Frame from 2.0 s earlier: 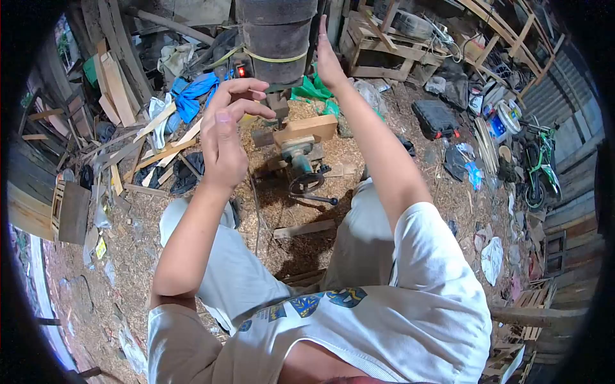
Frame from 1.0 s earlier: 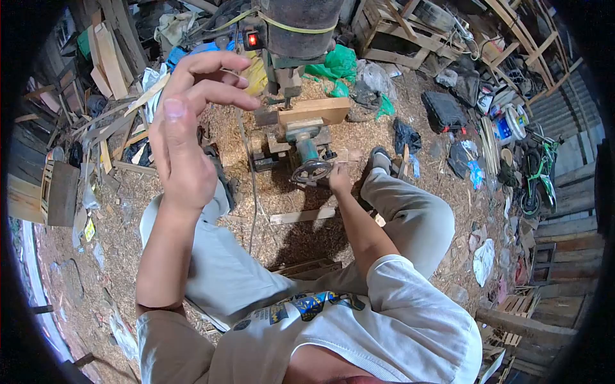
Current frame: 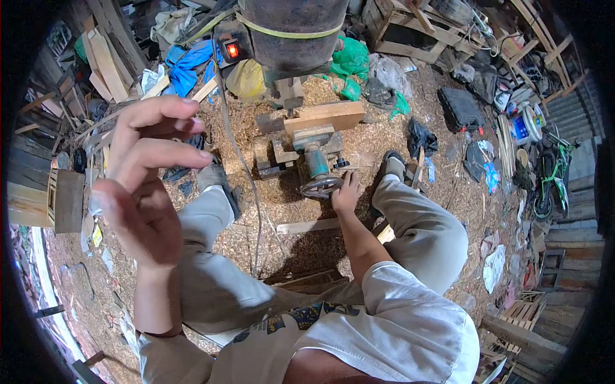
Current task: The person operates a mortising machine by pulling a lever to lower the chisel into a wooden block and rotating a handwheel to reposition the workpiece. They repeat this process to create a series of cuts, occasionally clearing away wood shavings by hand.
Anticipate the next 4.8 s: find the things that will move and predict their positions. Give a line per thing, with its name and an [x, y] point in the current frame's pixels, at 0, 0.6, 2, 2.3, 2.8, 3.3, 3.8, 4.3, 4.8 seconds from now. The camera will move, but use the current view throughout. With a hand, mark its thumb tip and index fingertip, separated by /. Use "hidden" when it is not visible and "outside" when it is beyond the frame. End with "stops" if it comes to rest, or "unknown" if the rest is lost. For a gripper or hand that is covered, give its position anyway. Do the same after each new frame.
green lever with black grip: hidden outside [371, 111] [366, 125] [342, 143] [388, 138] outside hidden hidden
left hand: [77, 200]/[198, 161] [144, 200]/[251, 141] [77, 249]/[200, 176] [94, 239]/[193, 193] [99, 240]/[193, 194] [160, 222]/[245, 194] [206, 198]/[278, 178] [132, 189]/[228, 165] [277, 248]/[274, 235]
right hand: [338, 182]/[351, 171] outside [361, 205]/[400, 214] [349, 249]/[389, 233] [324, 223]/[339, 219] [424, 190]/[414, 223] outside [381, 9]/outside [345, 179]/[351, 170]

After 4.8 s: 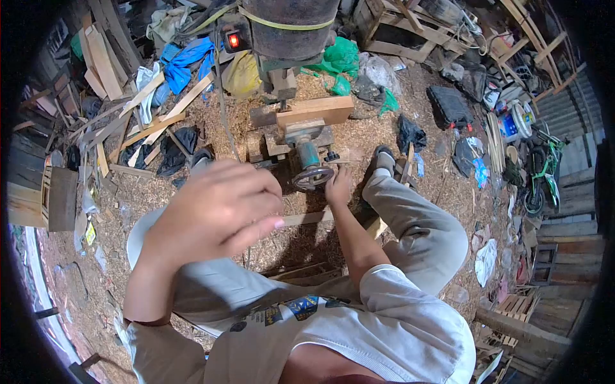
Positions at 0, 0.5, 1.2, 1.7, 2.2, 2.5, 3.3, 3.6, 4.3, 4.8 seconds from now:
green lever with black grip: hidden hidden hidden hidden outside outside outside [426, 27] [396, 69] [364, 101]
left hand: [273, 219]/[269, 207] [280, 229]/[291, 207] [281, 227]/[293, 205] [293, 191]/[312, 140] [287, 86]/[282, 20] [283, 71]/[281, 22] [236, 124]/[265, 75] [256, 128]/[278, 96] [302, 131]/[303, 127] [316, 135]/[304, 135]
right hand: [336, 171]/[341, 163] [324, 183]/[334, 163] [314, 190]/[321, 187] [378, 109]/[376, 102] unknown

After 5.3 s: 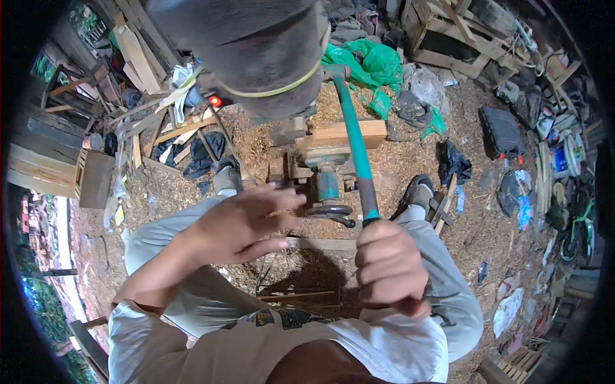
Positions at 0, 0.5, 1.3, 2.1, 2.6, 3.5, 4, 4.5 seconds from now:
green lever with black grip: [360, 158] [346, 157] [374, 170] [365, 167] [358, 171] [344, 180] [332, 3] outside
left hand: [283, 243]/[288, 221] [231, 262]/[251, 243] [197, 262]/[218, 248] [225, 252]/[241, 234] [229, 255]/[246, 235] [247, 228]/[252, 208] [281, 269]/[295, 238] [267, 256]/[275, 226]
right hand: [431, 314]/[374, 291] [352, 216]/[369, 156] [369, 210]/[372, 202] [365, 206]/[362, 215] [355, 200]/[350, 203] [340, 231]/[354, 175] [349, 8]/outside [352, 25]/[350, 5]

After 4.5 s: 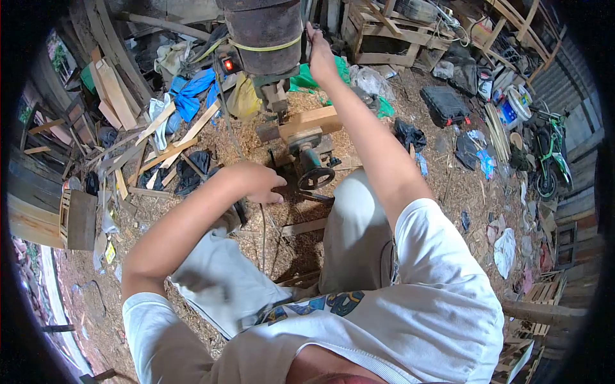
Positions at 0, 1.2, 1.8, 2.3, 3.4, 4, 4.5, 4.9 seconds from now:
left hand: [280, 203]/[280, 184] [279, 219]/[284, 202] [283, 229]/[286, 211] [284, 233]/[289, 216] [277, 240]/[284, 215] [277, 235]/[283, 208] [284, 160]/[296, 134] [284, 109]/[289, 68]
right hand: [315, 35]/[310, 24] [317, 195]/[326, 192] [315, 193]/[332, 201] [314, 193]/[333, 200] [322, 194]/[338, 198] [325, 192]/[337, 193] [346, 92]/[346, 98] outside

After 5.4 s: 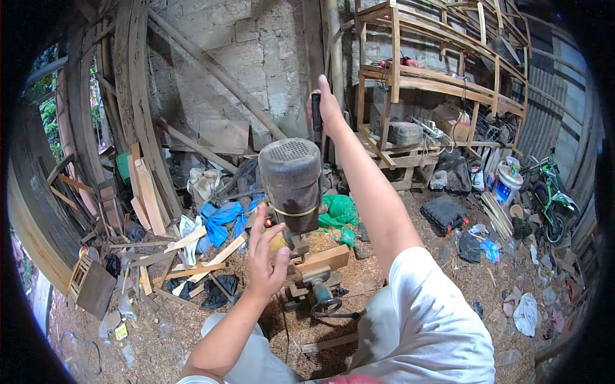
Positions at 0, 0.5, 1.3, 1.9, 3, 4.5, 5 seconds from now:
green lever with black grip: [318, 130] [328, 152] [349, 180] [347, 212] [337, 246] [346, 267] [343, 274]
left hand: [284, 246]/[284, 226] [291, 239]/[292, 224] [305, 240]/[309, 225] [304, 250]/[311, 232] [296, 269]/[299, 267] [238, 342]/[244, 324] [251, 338]/[257, 323]
right hand: [320, 79]/[311, 102] [319, 101]/[316, 116] [348, 139]/[344, 161] [371, 211]/[363, 222] [363, 275]/[366, 283] [337, 321]/[337, 319] [329, 322]/[333, 319]

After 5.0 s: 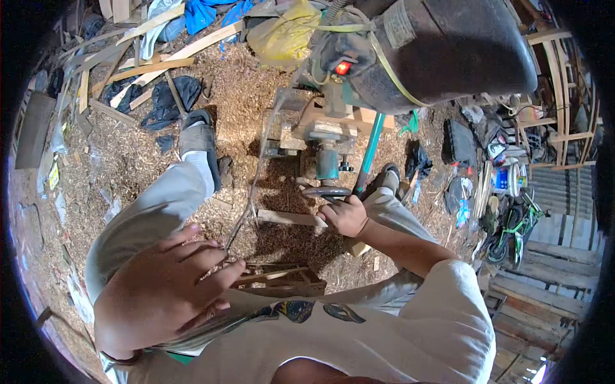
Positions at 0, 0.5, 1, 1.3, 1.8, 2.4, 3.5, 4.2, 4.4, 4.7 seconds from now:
green lever with black grip: [369, 156] [370, 156] [450, 209] [552, 218] [462, 51] hidden hidden hidden hidden hidden
left hand: [223, 305]/[237, 267] [276, 322]/[300, 286] [302, 314]/[307, 271] [324, 310]/[329, 265] [341, 318]/[347, 277] [287, 360]/[313, 323] [279, 354]/[299, 313] [279, 355]/[300, 317] [278, 355]/[301, 317] [281, 352]/[303, 310]
right hand: [320, 215]/[327, 213] [323, 216]/[328, 211] [408, 276]/[408, 270] [566, 247]/[581, 210] [467, 70]/[462, 42] [348, 137]/[365, 118] [329, 155]/[330, 143] [332, 164]/[338, 167] [329, 181]/[336, 182] [326, 195]/[339, 183]

